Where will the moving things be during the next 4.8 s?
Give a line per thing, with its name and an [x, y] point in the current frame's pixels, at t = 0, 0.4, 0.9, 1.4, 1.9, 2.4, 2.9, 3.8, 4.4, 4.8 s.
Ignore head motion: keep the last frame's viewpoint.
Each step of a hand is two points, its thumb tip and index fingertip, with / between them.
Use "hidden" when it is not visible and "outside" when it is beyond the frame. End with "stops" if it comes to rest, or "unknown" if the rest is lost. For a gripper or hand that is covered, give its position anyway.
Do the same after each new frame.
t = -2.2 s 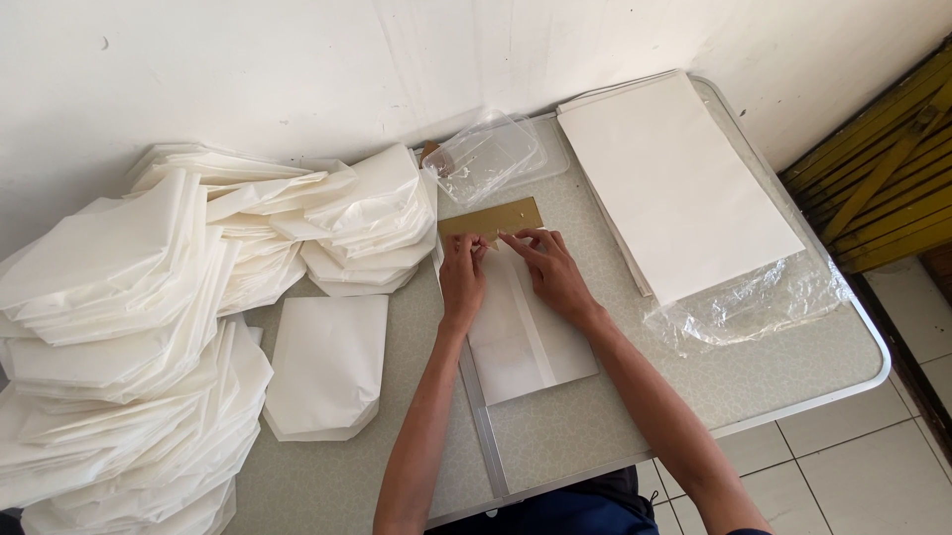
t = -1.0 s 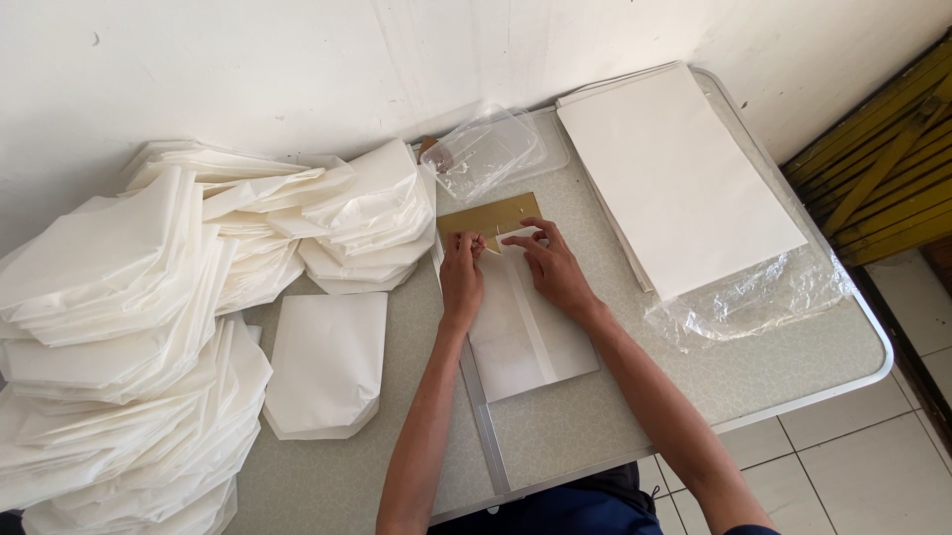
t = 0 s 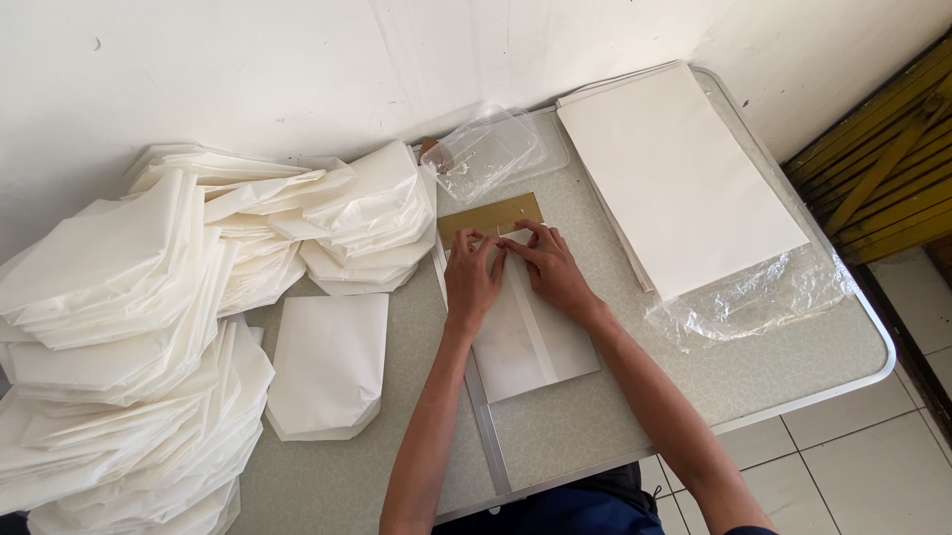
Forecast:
left hand: [504, 251]/[499, 246] [503, 249]/[500, 246] [506, 254]/[503, 243] [513, 272]/[508, 245] [514, 273]/[509, 247] [517, 279]/[508, 246] [526, 284]/[499, 244] [514, 296]/[508, 261] [519, 278]/[505, 240] [500, 274]/[499, 248]
right hand: [526, 255]/[501, 242] [528, 254]/[508, 234] [527, 254]/[511, 227] [527, 258]/[517, 217] [526, 256]/[519, 213] [526, 256]/[522, 211] [527, 256]/[524, 208] [526, 253]/[517, 214] [528, 253]/[510, 219] [517, 279]/[512, 236]

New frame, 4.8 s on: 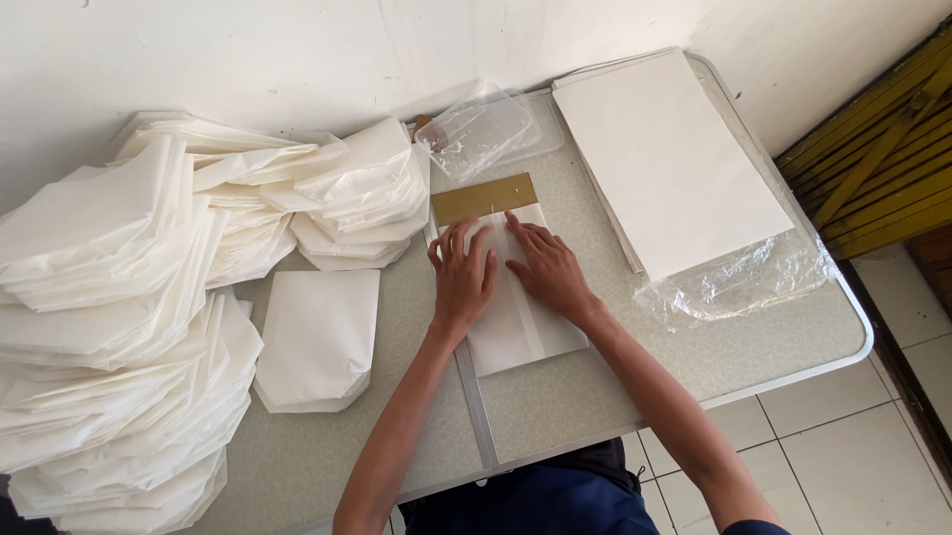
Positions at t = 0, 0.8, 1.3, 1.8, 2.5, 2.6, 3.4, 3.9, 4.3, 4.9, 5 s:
white paper bag: [512, 294] [506, 285] [502, 275] stops
left hand: [492, 253]/[491, 228] [484, 308]/[487, 309] [461, 283]/[483, 270] [475, 300]/[482, 271] [491, 290]/[482, 257] [492, 288]/[482, 253] [518, 255]/[474, 236] [479, 225]/[472, 225] [510, 296]/[480, 224] [509, 257]/[470, 215] [506, 247]/[470, 217]
right hand: [508, 259]/[505, 215] [523, 364]/[485, 319] [514, 339]/[476, 286] [514, 293]/[517, 219] [524, 294]/[524, 225] [533, 287]/[526, 233] [542, 268]/[531, 241] [525, 275]/[527, 231] [510, 261]/[522, 225] [510, 285]/[526, 219] [507, 282]/[525, 220]

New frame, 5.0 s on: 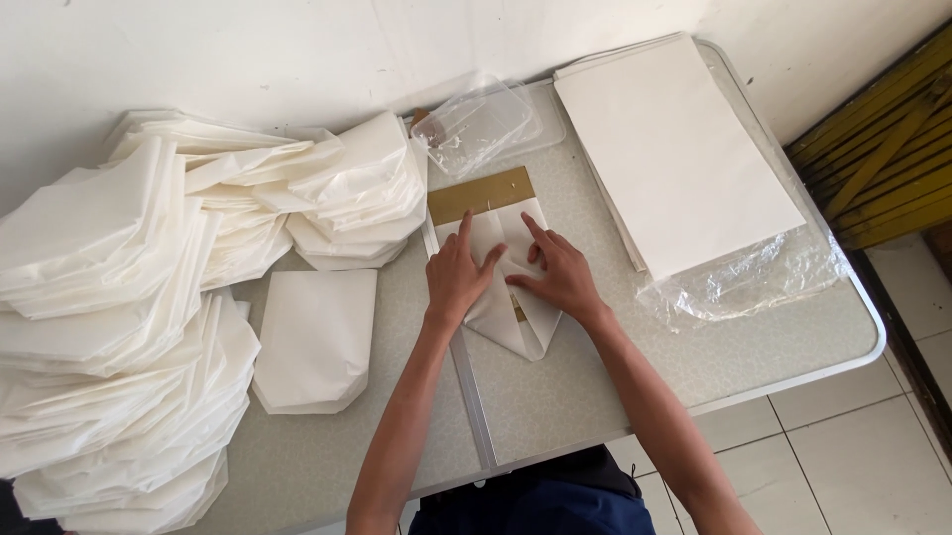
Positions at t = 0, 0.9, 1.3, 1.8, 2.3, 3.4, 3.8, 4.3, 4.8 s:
left hand: [506, 245]/[468, 214] [516, 271]/[502, 253] [507, 267]/[508, 259] [510, 302]/[517, 296] [521, 315]/[521, 306] [509, 317]/[513, 298] [494, 323]/[503, 308] [494, 321]/[503, 312] [496, 328]/[501, 316]
right hand: [506, 280]/[525, 217] [519, 276]/[522, 232] [502, 289]/[521, 218] [530, 291]/[526, 232] [537, 292]/[529, 237] [523, 300]/[505, 272] [535, 314]/[523, 270] [523, 360]/[511, 327] [531, 351]/[510, 345]

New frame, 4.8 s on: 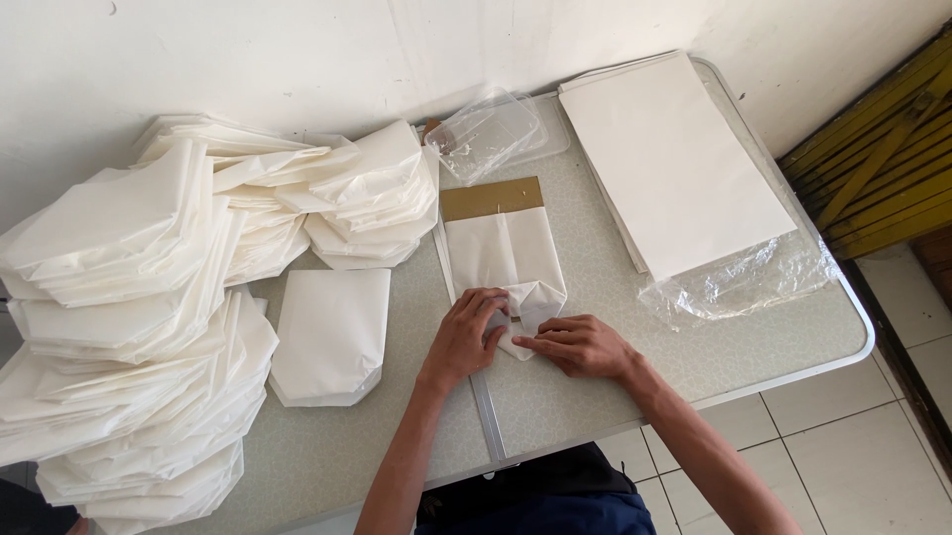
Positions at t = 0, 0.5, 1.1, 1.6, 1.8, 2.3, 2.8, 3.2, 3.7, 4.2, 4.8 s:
white paper bag: [506, 267] [503, 267] [504, 264] [503, 263] [504, 260] [503, 261] [507, 263] [507, 265] [509, 268] [510, 269] [530, 286]
gold cardboard template: [492, 199] [492, 199] [488, 199] [489, 197] [490, 198] [489, 196] [487, 200] [488, 200] [489, 199] [490, 200] [536, 205]
left hand: [502, 326]/[508, 315] [508, 341]/[507, 319] [519, 330]/[507, 326] [517, 312]/[506, 315] [513, 305]/[499, 286] [517, 304]/[498, 287] [529, 333]/[516, 319] [518, 323]/[507, 321] [512, 324]/[495, 325] [500, 326]/[482, 319] [495, 329]/[461, 300]
right hand: [536, 348]/[517, 341] [533, 347]/[515, 330] [534, 311]/[529, 272] [529, 299]/[532, 256] [526, 303]/[528, 259] [526, 302]/[532, 255] [533, 312]/[529, 271] [553, 329]/[533, 284] [540, 304]/[568, 242] [551, 304]/[597, 234] [551, 329]/[557, 301]

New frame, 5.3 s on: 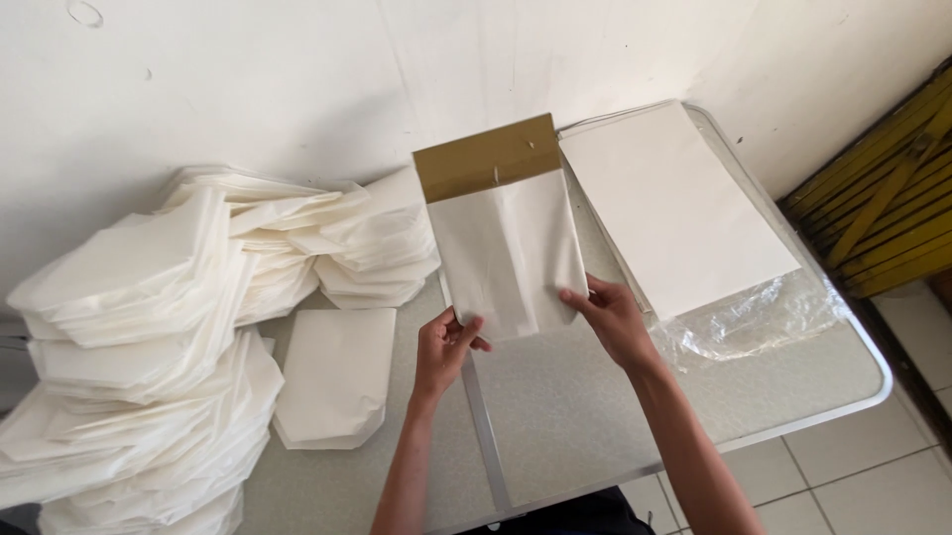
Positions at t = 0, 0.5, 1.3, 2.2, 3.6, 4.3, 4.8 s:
white paper bag: [509, 257] [483, 243] [478, 247] [483, 252] [504, 273] [508, 287] [509, 287]
gold cardboard template: [488, 158] [452, 154] [455, 155] [463, 158] [428, 238] [430, 308] [432, 307]
left hand: [482, 320]/[480, 322] [461, 301]/[473, 297] [431, 311]/[450, 297] [472, 310]/[464, 304] [354, 331]/[397, 294] [449, 299]/[445, 320] [453, 303]/[447, 329]
right hand: [559, 298]/[556, 276] [526, 281]/[527, 246] [530, 279]/[525, 250] [532, 295]/[526, 278] [551, 281]/[567, 216] [562, 250]/[560, 232] [565, 248]/[567, 227]

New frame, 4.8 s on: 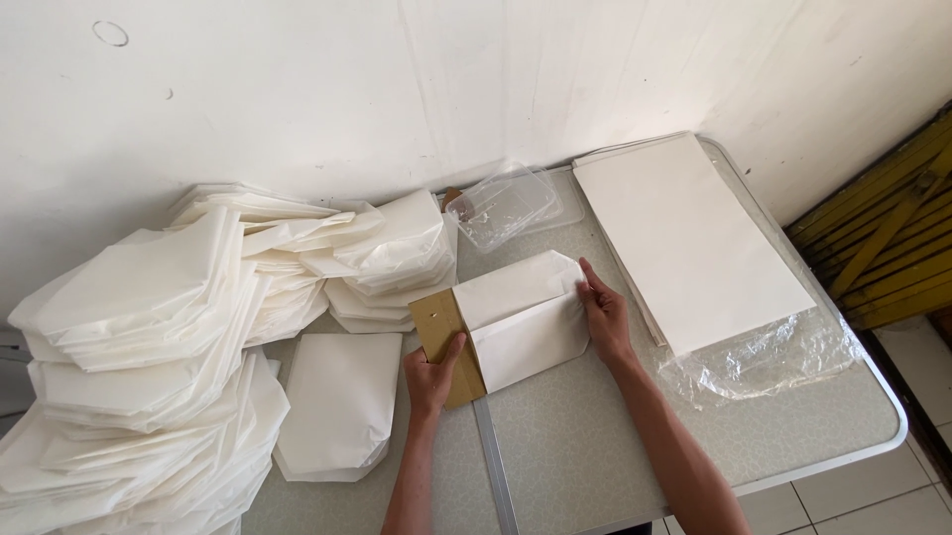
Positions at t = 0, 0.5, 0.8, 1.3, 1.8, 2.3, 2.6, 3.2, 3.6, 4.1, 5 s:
white paper bag: [522, 320] [525, 320] [523, 321] [573, 301] [644, 236] [466, 305] [488, 313] [510, 329] [414, 341] [333, 397] [334, 387]
gold cardboard template: [448, 342] [450, 341] [448, 339] [482, 331] [523, 337] [560, 350] [560, 350] [560, 350] [560, 350] [560, 350] [547, 337]
left hand: [466, 334]/[458, 360] [468, 337]/[462, 359] [467, 340]/[459, 361] [454, 334]/[437, 335] [469, 338]/[425, 306] [465, 346]/[451, 326] [466, 358]/[454, 332] [407, 354]/[463, 339] [390, 345]/[440, 318] [437, 331]/[463, 312] [580, 392]/[576, 357]
right hand: [580, 283]/[582, 261] [586, 280]/[585, 261] [583, 280]/[581, 265] [636, 269]/[634, 254] [685, 287]/[710, 270] [491, 384]/[501, 316] [538, 317]/[549, 270] [538, 320]/[537, 309] [433, 324]/[452, 296] [346, 401]/[402, 307] [597, 240]/[648, 206]

